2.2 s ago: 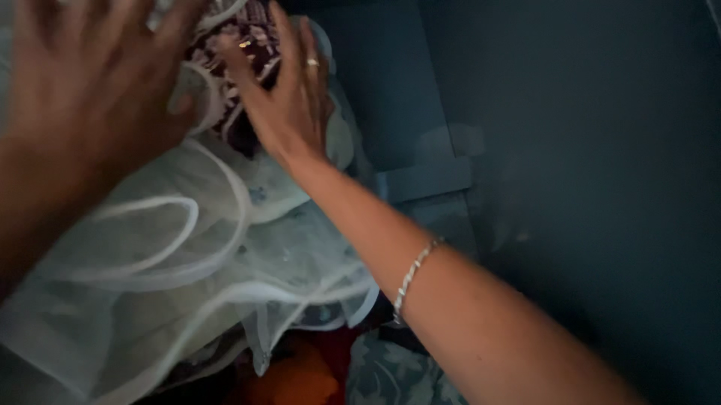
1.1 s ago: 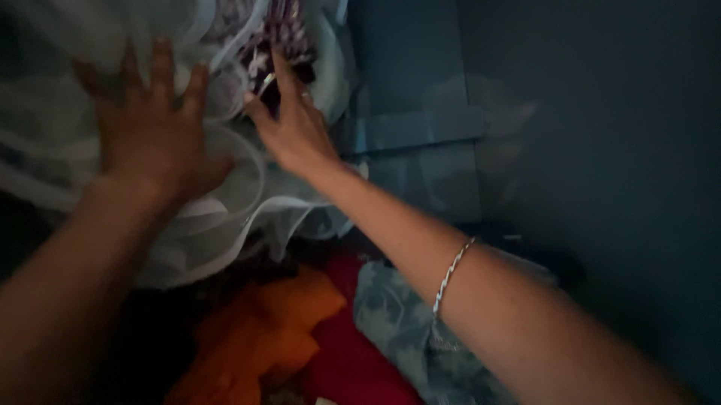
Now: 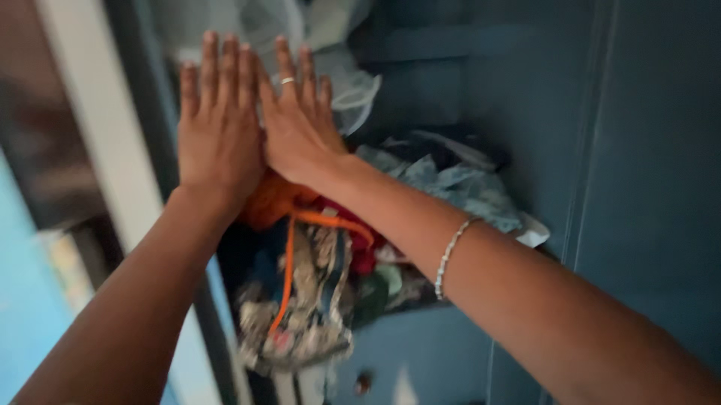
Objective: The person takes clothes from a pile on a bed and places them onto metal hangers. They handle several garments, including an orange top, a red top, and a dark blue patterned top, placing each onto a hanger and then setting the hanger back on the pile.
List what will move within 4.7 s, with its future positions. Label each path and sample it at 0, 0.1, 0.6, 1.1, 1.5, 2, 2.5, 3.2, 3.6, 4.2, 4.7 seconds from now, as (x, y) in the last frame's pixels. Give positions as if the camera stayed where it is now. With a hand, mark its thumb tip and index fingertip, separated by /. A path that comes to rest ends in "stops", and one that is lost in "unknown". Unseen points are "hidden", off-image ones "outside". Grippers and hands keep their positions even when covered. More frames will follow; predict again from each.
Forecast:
left hand: (254, 117)/(244, 47) (269, 116)/(258, 50) (259, 164)/(255, 95) (52, 312)/(60, 238) outside unknown
right hand: (266, 128)/(258, 53) (275, 126)/(272, 55) (264, 162)/(269, 94) (75, 322)/(57, 263) outside unknown

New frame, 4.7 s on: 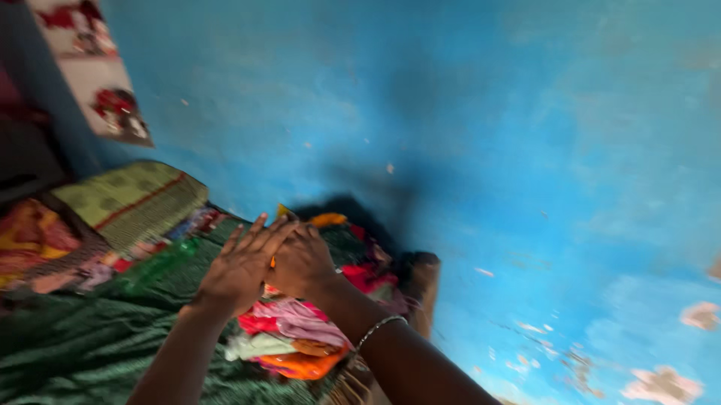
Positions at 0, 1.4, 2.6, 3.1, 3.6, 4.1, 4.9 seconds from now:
left hand: (256, 266)/(294, 213) (294, 311)/(300, 280) (306, 310)/(310, 270) (303, 304)/(309, 266) (302, 308)/(303, 266) (293, 316)/(304, 270) (274, 335)/(267, 287)
right hand: (262, 262)/(271, 222) (291, 306)/(284, 282) (294, 300)/(286, 275) (289, 297)/(283, 272) (293, 296)/(289, 273) (286, 302)/(286, 277) (266, 317)/(280, 284)

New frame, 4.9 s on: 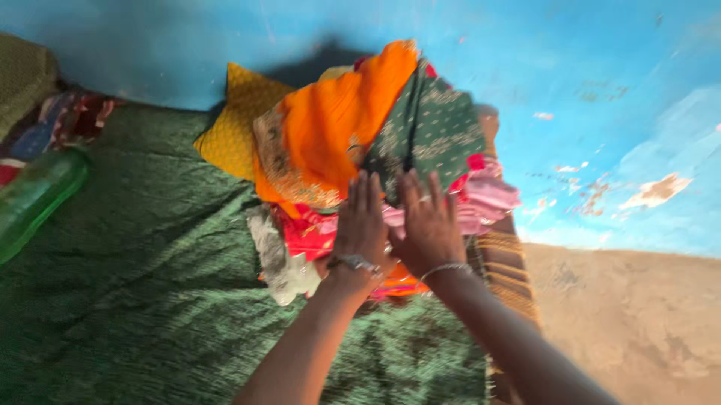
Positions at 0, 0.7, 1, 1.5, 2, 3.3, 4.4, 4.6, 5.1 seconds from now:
dark green patterned garment: (434, 129) (434, 129) (434, 129) (434, 129) (434, 129) (434, 129) (421, 107) (407, 100) (361, 70)
orange embroidered garment: (327, 129) (327, 129) (327, 129) (327, 129) (327, 129) (327, 129) (324, 125) (318, 120) (290, 143)
metal wire hanger: hidden hidden hidden hidden hidden hidden (353, 127) (334, 98) (261, 71)
left hand: (397, 247)/(370, 180) (374, 203)/(376, 157) (367, 188)/(384, 147) (382, 189)/(405, 156) (375, 193)/(401, 157) (388, 249)/(390, 225) (359, 125)/(350, 140) (349, 93)/(338, 117) (284, 58)/(276, 88)
right hand: (388, 225)/(409, 171) (393, 208)/(411, 164) (390, 205)/(412, 156) (394, 209)/(410, 156) (398, 222)/(408, 171) (371, 191)/(384, 163) (395, 141)/(412, 108) (389, 148)/(411, 114) (336, 115)/(364, 75)

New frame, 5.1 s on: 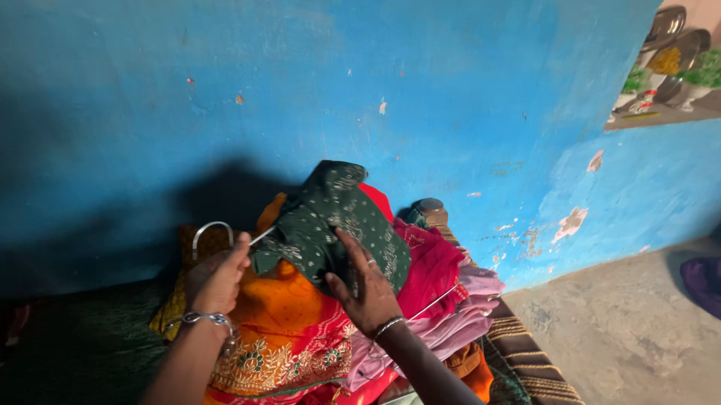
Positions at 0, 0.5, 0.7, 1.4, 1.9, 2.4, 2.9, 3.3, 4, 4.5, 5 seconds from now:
dark green patterned garment: (336, 225) (316, 219) (302, 221) (192, 263) (182, 250) (192, 279) (169, 306) outside (223, 294) (268, 291) (260, 295)
orange embroidered garment: (276, 315) (281, 303) (256, 316) (243, 371) (247, 355) (248, 366) outside outside (244, 379) (294, 355) (292, 404)
metal wire hanger: (225, 256) (238, 242) (218, 234) (216, 253) (242, 239) (248, 243) (162, 279) outside (263, 280) (320, 293) (315, 301)
left hand: (249, 236)/(246, 266) (259, 230)/(263, 241) (232, 225)/(238, 233) (224, 242)/(242, 251) (222, 248)/(229, 246) (187, 300)/(170, 334) (197, 302)/(205, 324) (24, 358)/(75, 343) (248, 324)/(223, 326) (269, 321)/(250, 338) (288, 332)/(259, 297)
right hand: (329, 278)/(343, 230) (296, 285)/(296, 266) (254, 276)/(255, 278) (228, 288)/(247, 291) (256, 236)/(258, 262) (269, 247)/(272, 267) (214, 273)/(222, 290) outside (284, 283)/(287, 294) (332, 305)/(330, 315) (314, 308)/(332, 280)

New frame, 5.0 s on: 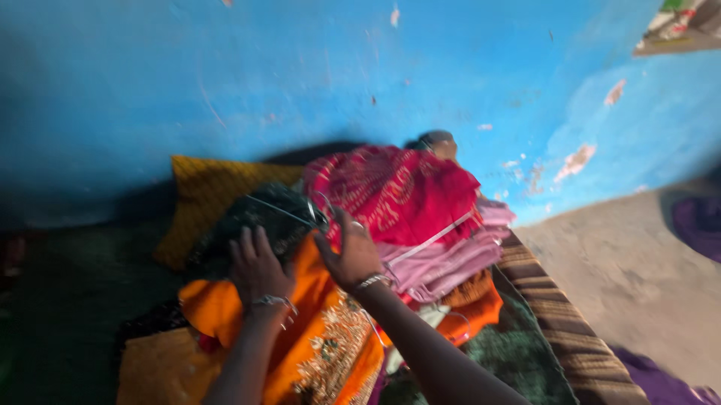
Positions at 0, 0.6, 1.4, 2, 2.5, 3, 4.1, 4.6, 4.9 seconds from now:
dark green patterned garment: (257, 225) (260, 215) (278, 184) (383, 192) (422, 212) (528, 204) (516, 306) stops
metal wire hanger: (321, 227) (296, 249) (296, 249) (296, 249) (296, 249) (296, 249) (296, 249) (296, 249) (302, 262)
left hand: (289, 263)/(255, 227) (227, 225)/(212, 224) (198, 70)/(221, 106) (337, 68)/(375, 100) (441, 178)/(429, 161) (486, 187)/(488, 168) (368, 217)/(368, 212) (303, 267)/(307, 273) (226, 250)/(235, 260)
right hand: (316, 238)/(336, 209) (321, 250)/(329, 212) (329, 177)/(336, 169) (395, 183)/(385, 162) (475, 185)/(476, 177) (586, 223)/(580, 202) (394, 233)/(395, 218) (303, 230)/(295, 228) (296, 262)/(304, 249)

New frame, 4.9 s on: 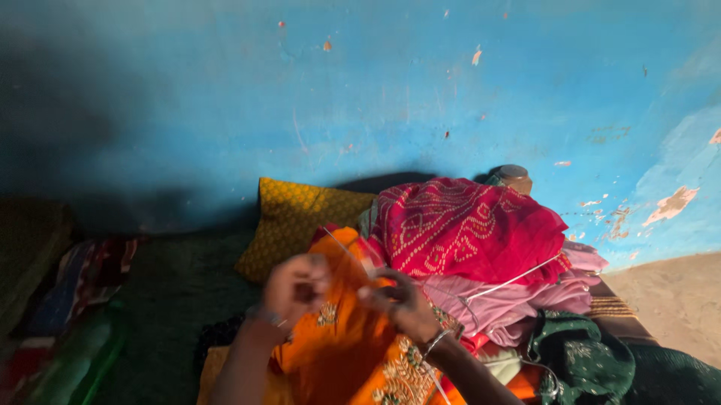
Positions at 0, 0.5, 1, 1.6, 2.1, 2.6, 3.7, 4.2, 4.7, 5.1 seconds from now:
orange embroidered garment: (349, 332) (338, 320) (348, 311) (358, 304) (365, 287) (370, 314) (422, 276) (427, 276) (411, 255) (417, 272)
metal wire hanger: (377, 287) (371, 266) (398, 259) (398, 259) (419, 260) (355, 282) (344, 276) (351, 276) (325, 274) (362, 296)
left hand: (314, 268)/(321, 278) (305, 358)/(297, 384) (309, 283)/(319, 291) (332, 274)/(331, 287) (369, 285)/(366, 284) (358, 285)/(364, 286) (334, 266)/(352, 266) (342, 240)/(347, 257) (287, 233)/(320, 244) (365, 252)/(362, 259)
right hand: (376, 286)/(381, 274) (362, 270)/(392, 229) (320, 320)/(324, 285) (347, 296)/(357, 289) (442, 259)/(435, 262) (367, 284)/(364, 273) (478, 206)/(467, 222) (470, 191)/(455, 201) (446, 149)/(436, 167) (446, 179)/(430, 192)

